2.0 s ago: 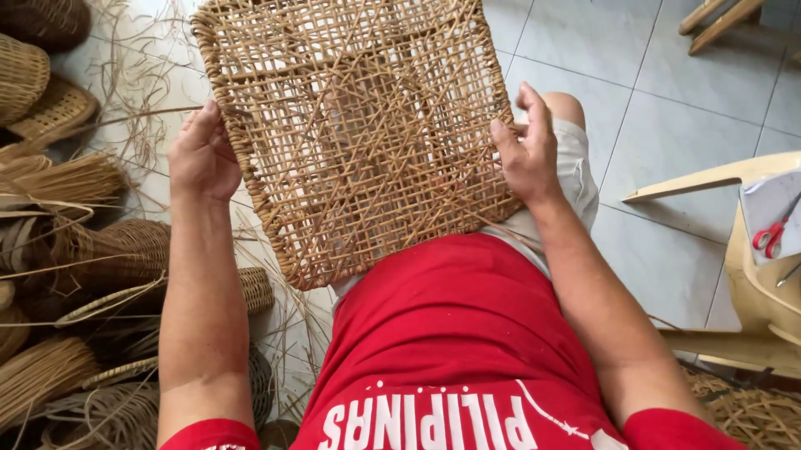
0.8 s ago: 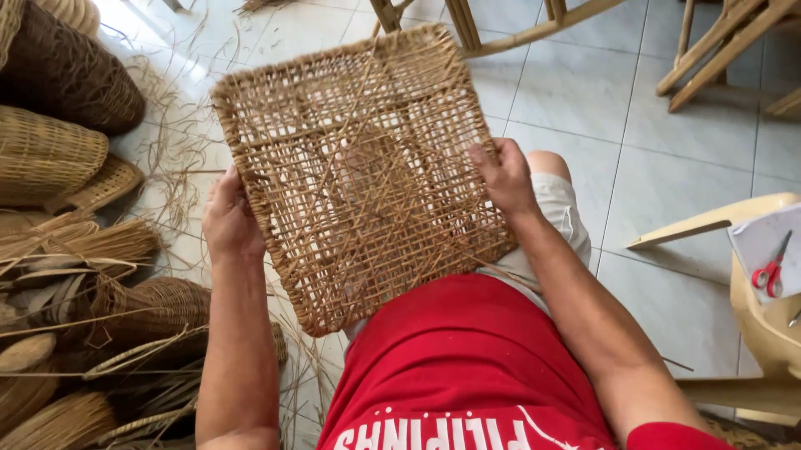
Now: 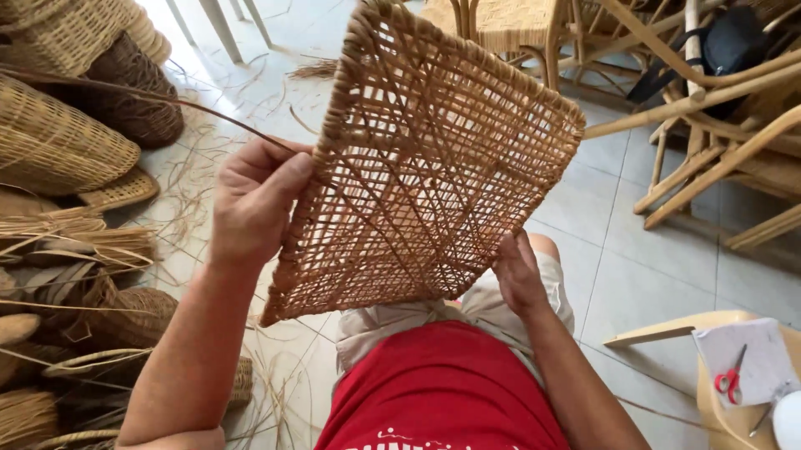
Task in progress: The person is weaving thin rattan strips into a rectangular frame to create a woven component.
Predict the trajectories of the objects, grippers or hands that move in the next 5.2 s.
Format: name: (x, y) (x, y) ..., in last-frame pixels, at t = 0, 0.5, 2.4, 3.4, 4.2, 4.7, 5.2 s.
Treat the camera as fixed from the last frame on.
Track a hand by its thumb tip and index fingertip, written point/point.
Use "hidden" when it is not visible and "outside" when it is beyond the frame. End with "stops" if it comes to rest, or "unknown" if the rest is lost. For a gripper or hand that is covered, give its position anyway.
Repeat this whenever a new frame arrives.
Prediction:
rectangular woven rattan panel: (419, 181) (413, 222) (514, 161) (434, 245) (398, 227) (385, 227) (384, 225)
thin rattan strip: (188, 105) (315, 176) (396, 323) (463, 370) (413, 313) (404, 276) (434, 297)
left hand: (308, 161)/(313, 157) (369, 178)/(370, 175) (538, 283)/(519, 281) (499, 308)/(497, 306) (458, 281)/(458, 278) (450, 273)/(449, 275) (439, 269)/(432, 266)
right hand: (510, 235)/(508, 222) (406, 113)/(398, 52) unknown

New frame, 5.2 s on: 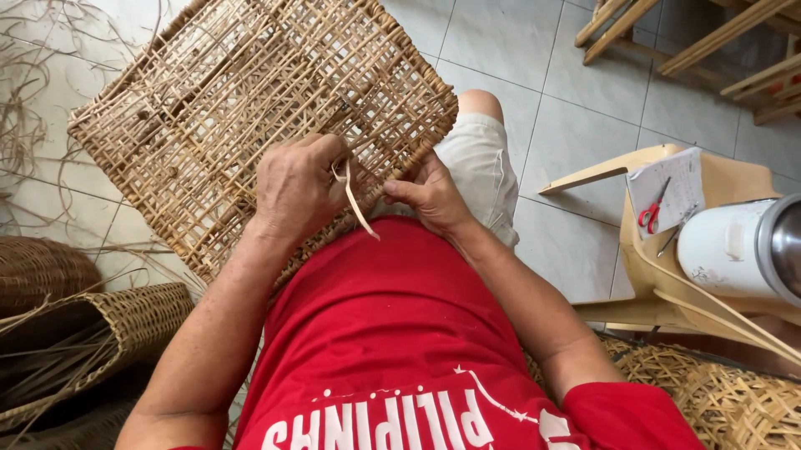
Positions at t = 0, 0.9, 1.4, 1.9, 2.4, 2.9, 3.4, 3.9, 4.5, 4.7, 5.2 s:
thin rattan strip: (354, 202) (309, 126) (310, 131) (305, 126) (318, 132) (317, 134) (320, 130) (325, 135) (343, 237) (293, 167) (317, 190)
left hand: (354, 165)/(345, 163) (312, 120)/(308, 119) (312, 122)/(310, 122) (311, 125)/(309, 123) (318, 119)/(314, 118) (309, 116)/(309, 113) (308, 110)/(311, 117) (304, 109)/(307, 114) (353, 201)/(347, 172) (345, 214)/(335, 182) (329, 208)/(325, 178)
right hand: (385, 188)/(394, 150) (382, 184)/(392, 143) (383, 185)/(392, 145) (384, 184)/(393, 146) (386, 184)/(393, 149) (388, 182)/(394, 149) (414, 166)/(434, 135) (385, 189)/(388, 162) stops

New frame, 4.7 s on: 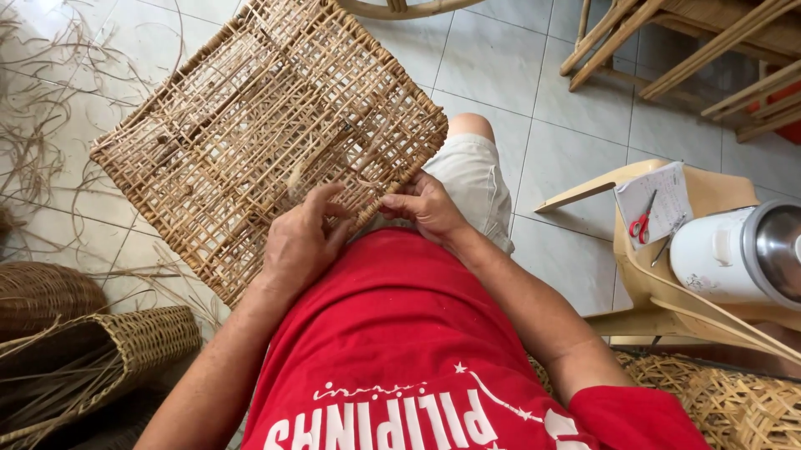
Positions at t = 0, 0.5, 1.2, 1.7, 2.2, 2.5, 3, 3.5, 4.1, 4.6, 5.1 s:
thin rattan strip: (300, 177) (322, 199) (323, 164) (323, 164) (343, 211) (328, 179) (322, 175) (264, 203) (344, 147) (387, 178) (385, 189)
left hand: (348, 223)/(339, 193) (333, 217)/(329, 189) (278, 265)/(288, 258) (325, 215)/(323, 206) (296, 202)/(285, 188) (344, 206)/(337, 181) (342, 157)/(335, 149) (244, 207)/(250, 201) (283, 104)/(289, 111) (393, 136)/(401, 142) (470, 212)/(475, 215)
right hand: (383, 199)/(385, 180) (384, 200)/(386, 180) (387, 198)/(388, 182) (386, 199)/(387, 180) (383, 199)/(385, 181) (384, 200)/(386, 181) (383, 200)/(385, 183) (383, 201)/(385, 190) (391, 202)/(387, 182) (397, 198)/(391, 155) (384, 207)/(375, 192)

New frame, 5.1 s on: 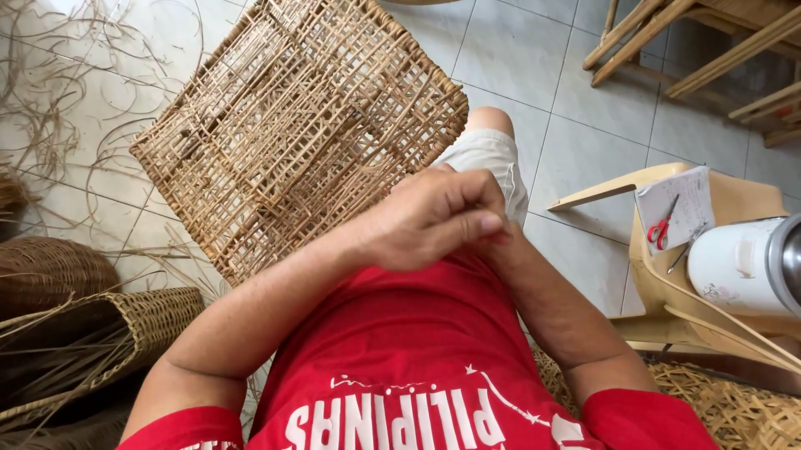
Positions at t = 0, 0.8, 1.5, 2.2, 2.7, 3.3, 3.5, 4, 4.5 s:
rectangular woven rattan panel: (298, 135) (315, 134) (326, 130) (282, 137) (312, 136) (317, 139) (318, 139) (316, 138) (311, 140)
thin rattan strip: (410, 189) (404, 197) (394, 193) (383, 189) (435, 185) (440, 185) (441, 184) (444, 185) (436, 205)
left hand: (497, 218)/(501, 221) (552, 269)/(530, 261) (555, 284)/(544, 286) (347, 173)/(352, 171) (333, 142)/(330, 129) (349, 137)/(339, 119) (351, 133)/(331, 109) (358, 128)/(338, 92) (356, 147)/(366, 131)
right hand: (402, 204)/(394, 188) (441, 240)/(426, 229) (441, 251)/(422, 242) (416, 232)/(417, 237) (433, 230)/(423, 245) (436, 230)/(425, 245) (438, 230)/(427, 246) (439, 229)/(427, 245) (453, 229)/(439, 242)

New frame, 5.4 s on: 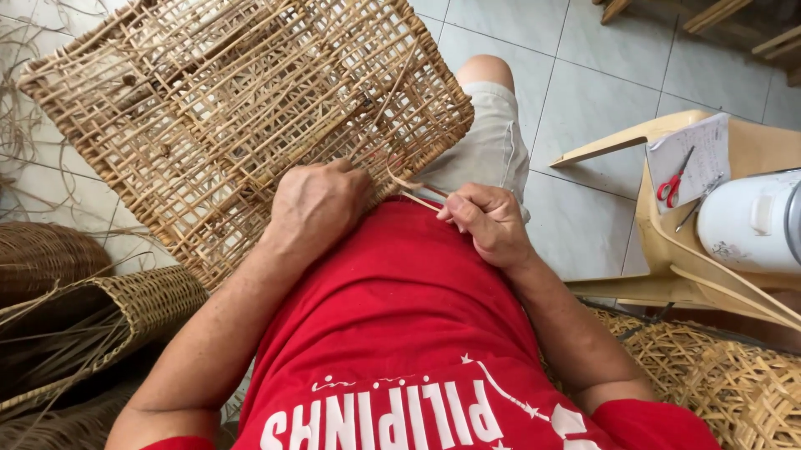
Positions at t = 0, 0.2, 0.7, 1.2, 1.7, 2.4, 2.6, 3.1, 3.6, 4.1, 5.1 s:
thin rattan strip: (419, 191) (417, 190) (401, 178) (401, 176) (399, 177) (363, 141) (347, 110) (360, 131) (348, 139) (363, 144) (362, 154)
left hand: (372, 189)/(355, 198) (366, 186)/(351, 191) (374, 184)/(361, 187) (377, 186)/(368, 181) (377, 186)/(370, 181) (319, 95)/(311, 100) (281, 29)/(276, 38) (255, 25)/(255, 37) (249, 26)/(250, 40) (251, 28)/(252, 41) (315, 170)/(303, 176)
right hand: (452, 195)/(449, 224) (441, 192)/(441, 217) (411, 185)/(414, 206) (411, 182)/(410, 203) (400, 178)/(403, 199) (393, 187)/(398, 179) (392, 186)/(403, 176) (403, 177)/(407, 173) (404, 174)/(396, 180) (398, 172)/(394, 175) (372, 198)/(354, 162)

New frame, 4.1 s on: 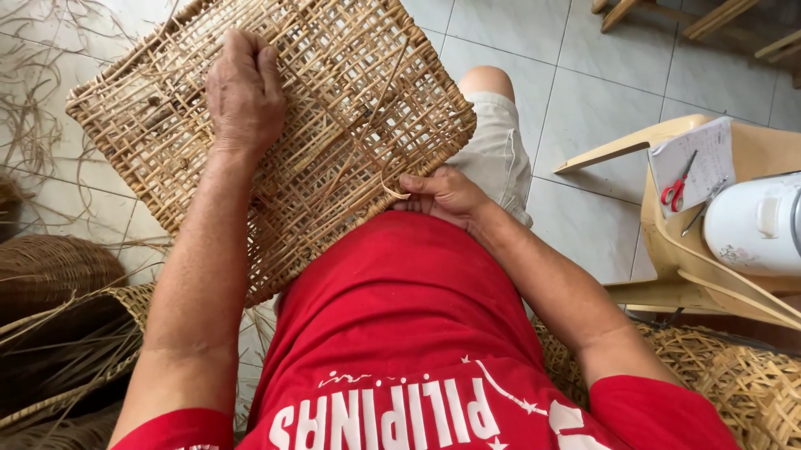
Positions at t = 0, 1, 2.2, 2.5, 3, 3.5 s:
rectangular woven rattan panel: (278, 119) (263, 116) (259, 113) stops
thin rattan strip: (369, 156) (368, 166) (397, 181) (403, 184) stops
left hand: (263, 51)/(264, 62) (324, 182)/(313, 187) (361, 171)/(354, 177) (369, 175)/(358, 176) (364, 167)/(359, 176) (360, 162)/(362, 169)
right hand: (403, 183)/(399, 186) (378, 208)/(361, 174) (384, 237)/(377, 236) (393, 185)/(411, 203) (389, 175)/(399, 193) (387, 176)/(393, 193)

